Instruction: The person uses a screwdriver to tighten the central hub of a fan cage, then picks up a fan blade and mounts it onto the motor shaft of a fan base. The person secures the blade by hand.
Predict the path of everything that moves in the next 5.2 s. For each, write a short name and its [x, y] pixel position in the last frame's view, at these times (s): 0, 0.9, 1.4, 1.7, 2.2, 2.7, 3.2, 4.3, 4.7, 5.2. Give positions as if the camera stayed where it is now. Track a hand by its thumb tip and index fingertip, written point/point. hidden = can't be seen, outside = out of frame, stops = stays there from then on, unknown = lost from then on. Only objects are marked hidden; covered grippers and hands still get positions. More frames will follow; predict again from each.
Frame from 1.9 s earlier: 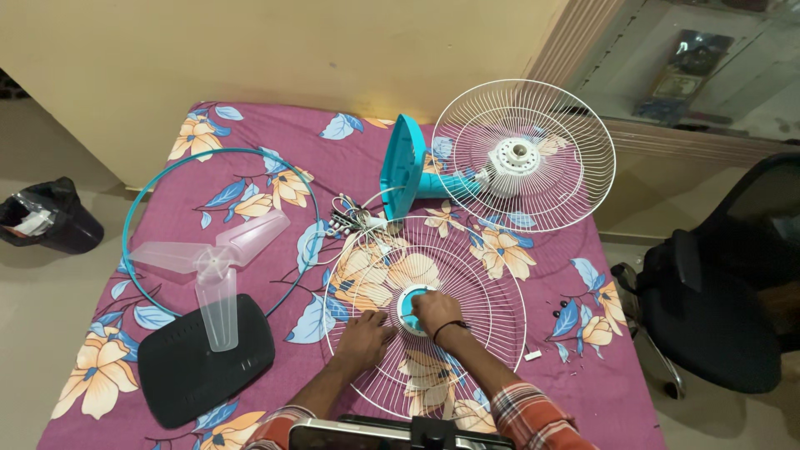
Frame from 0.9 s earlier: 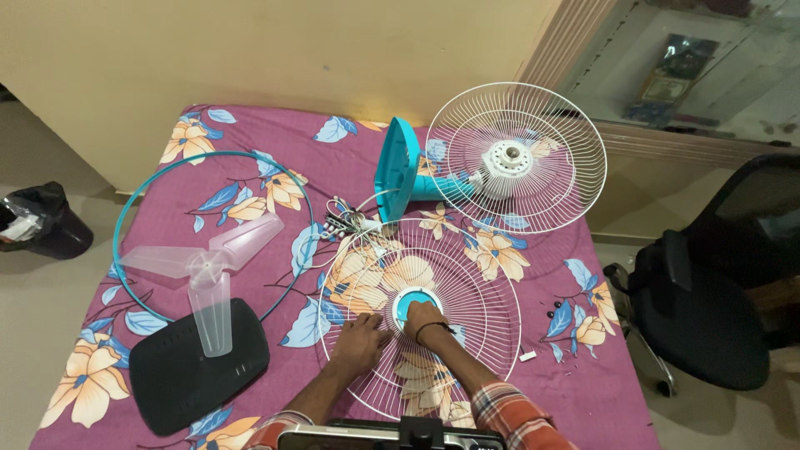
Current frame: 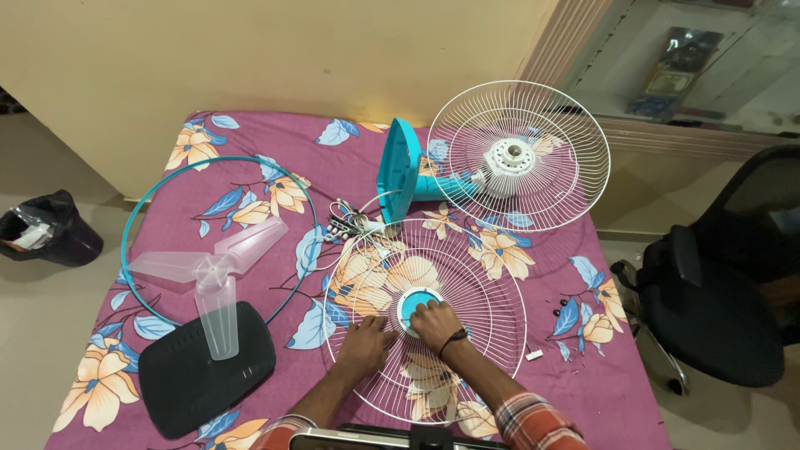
yellow-handled screwdriver: [409, 321] [414, 320] [427, 325] [423, 322] [422, 321] [406, 319] hidden [413, 317] stops
right hand: [420, 325]/[418, 319] [418, 322]/[421, 324] [435, 328]/[433, 321] [434, 326]/[427, 318] [433, 324]/[426, 321] [416, 317]/[418, 315] [411, 306]/[413, 300] [427, 318]/[420, 312] [422, 316]/[423, 317] [420, 319]/[422, 315]

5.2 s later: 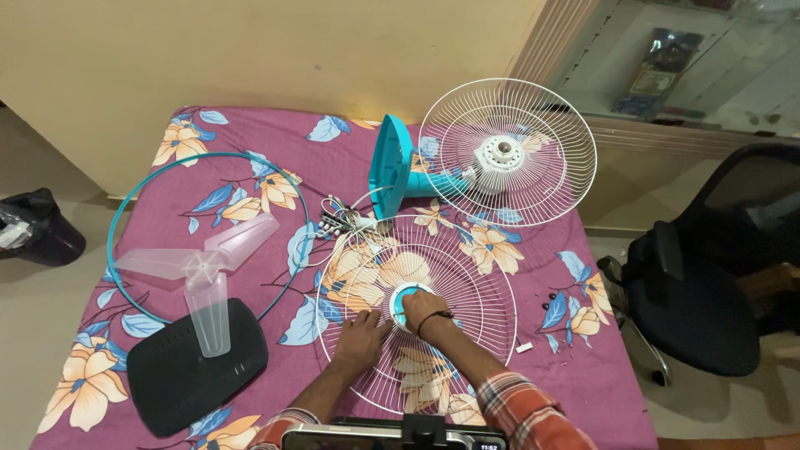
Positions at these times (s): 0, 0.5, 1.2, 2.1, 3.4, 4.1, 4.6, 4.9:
yellow-handled screwdriver: [402, 314] [401, 314] [420, 323] [471, 305] [470, 304] [465, 301] [459, 294] [449, 293]
left hand: [377, 341]/[390, 321] [376, 339]/[388, 320] [379, 339]/[392, 309] [404, 326]/[400, 296] [427, 346]/[431, 317] [439, 345]/[441, 311] [431, 336]/[440, 309] [433, 339]/[442, 311]
right hand: [411, 313]/[413, 310] [401, 315]/[414, 304] [427, 327]/[429, 335] [484, 310]/[479, 302] [483, 310]/[477, 298] [477, 307]/[465, 296] [477, 295]/[460, 290] [457, 290]/[455, 288]

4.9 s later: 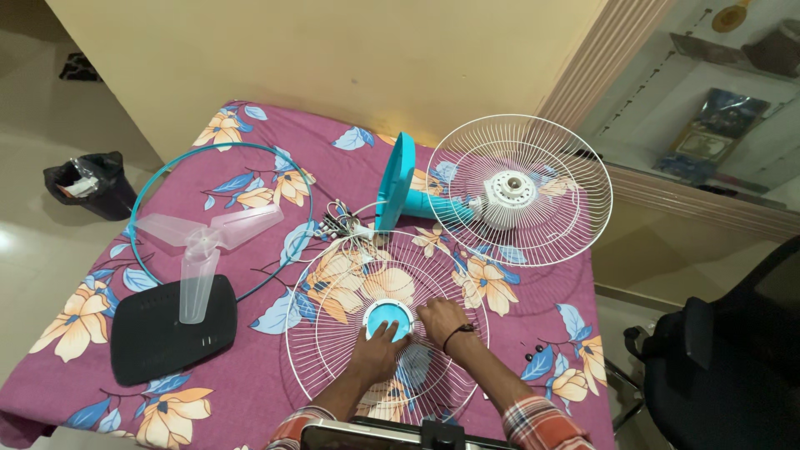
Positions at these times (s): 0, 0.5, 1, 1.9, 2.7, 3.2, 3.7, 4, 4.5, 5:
right hand: [428, 317]/[426, 315] [431, 308]/[442, 315] [443, 316]/[442, 308] [436, 323]/[430, 322] [419, 326]/[423, 326] [426, 321]/[431, 326] [440, 326]/[438, 319] [440, 332]/[435, 324] [435, 328]/[433, 326] [430, 318]/[430, 317]

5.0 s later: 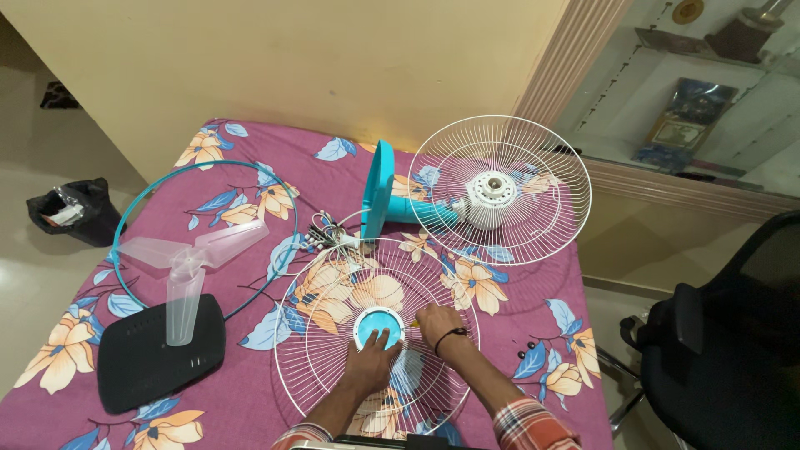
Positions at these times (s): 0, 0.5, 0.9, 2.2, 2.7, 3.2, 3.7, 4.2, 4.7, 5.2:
right hand: [424, 319]/[423, 319] [417, 309]/[424, 313] [432, 328]/[430, 337] [430, 332]/[430, 332] [427, 332]/[423, 332] [417, 314]/[427, 321] [427, 319]/[433, 328] [430, 328]/[432, 331] [435, 329]/[429, 324] [419, 323]/[418, 324]

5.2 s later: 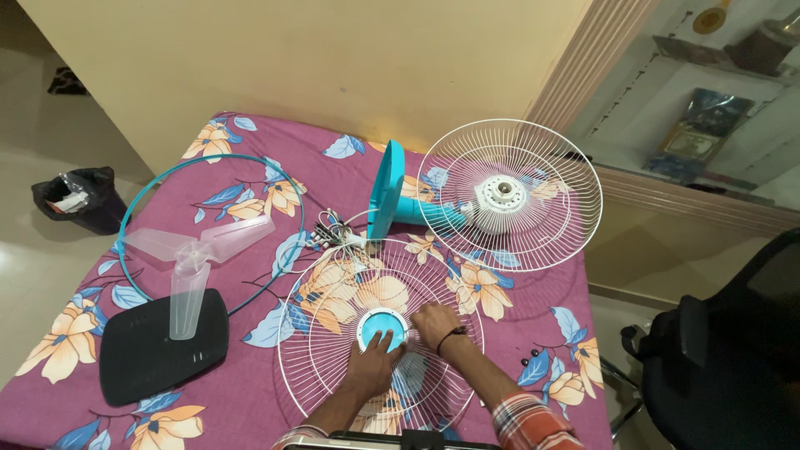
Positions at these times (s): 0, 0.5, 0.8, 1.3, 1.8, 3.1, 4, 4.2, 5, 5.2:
yellow-handled screwdriver: [412, 328] [417, 324] [421, 325] [424, 323] [423, 327] [421, 330] [421, 325] [432, 321] stops
left hand: [383, 369]/[404, 342] [383, 367]/[404, 341] [384, 366]/[403, 340] [382, 365]/[403, 339] [383, 365]/[402, 339] [381, 367]/[350, 324] stops
right hand: [421, 325]/[421, 326] [418, 318]/[427, 317] [427, 318]/[435, 324] [435, 325]/[435, 325] [430, 326]/[434, 330] [427, 326]/[435, 334] [429, 324]/[431, 320] [440, 323]/[443, 321] stops

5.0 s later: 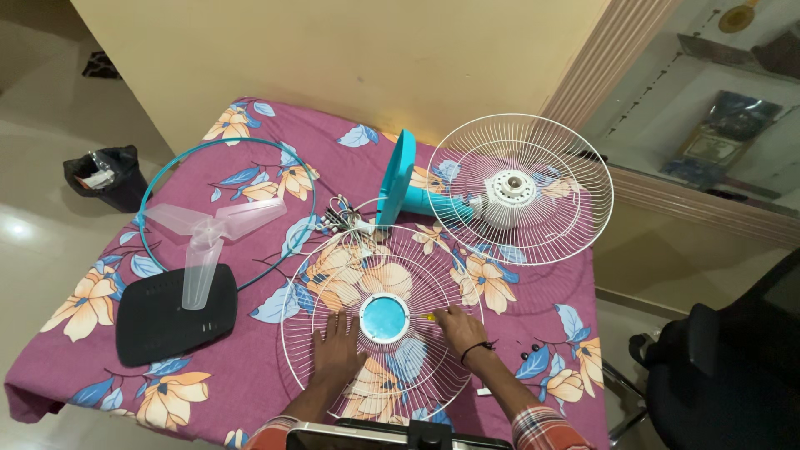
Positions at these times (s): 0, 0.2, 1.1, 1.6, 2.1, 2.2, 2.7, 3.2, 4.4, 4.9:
yellow-handled screwdriver: [430, 316] [429, 319] [428, 319] [414, 314] [417, 317] [417, 318] [420, 320] [448, 317] [435, 360] [434, 357]
white wire fan cage with blue hub: [382, 319] [382, 317] [384, 319] [384, 319] [379, 322] [379, 321] [382, 320] [382, 317] [365, 323] [362, 331]
left hand: [366, 355]/[353, 315] [365, 354]/[354, 315] [366, 354]/[353, 315] [364, 352]/[352, 314] [366, 350]/[354, 312] [367, 351]/[355, 311] [367, 354]/[356, 315] [333, 321]/[316, 286] [281, 343]/[279, 340] [327, 330]/[323, 313]
right hand: [444, 321]/[437, 313] [441, 322]/[437, 316] [440, 322]/[438, 320] [425, 314]/[429, 318] [415, 309]/[416, 306] [417, 308]/[418, 307] [429, 317]/[437, 325] [453, 321]/[452, 322] [432, 374]/[434, 364] [434, 368]/[433, 361]

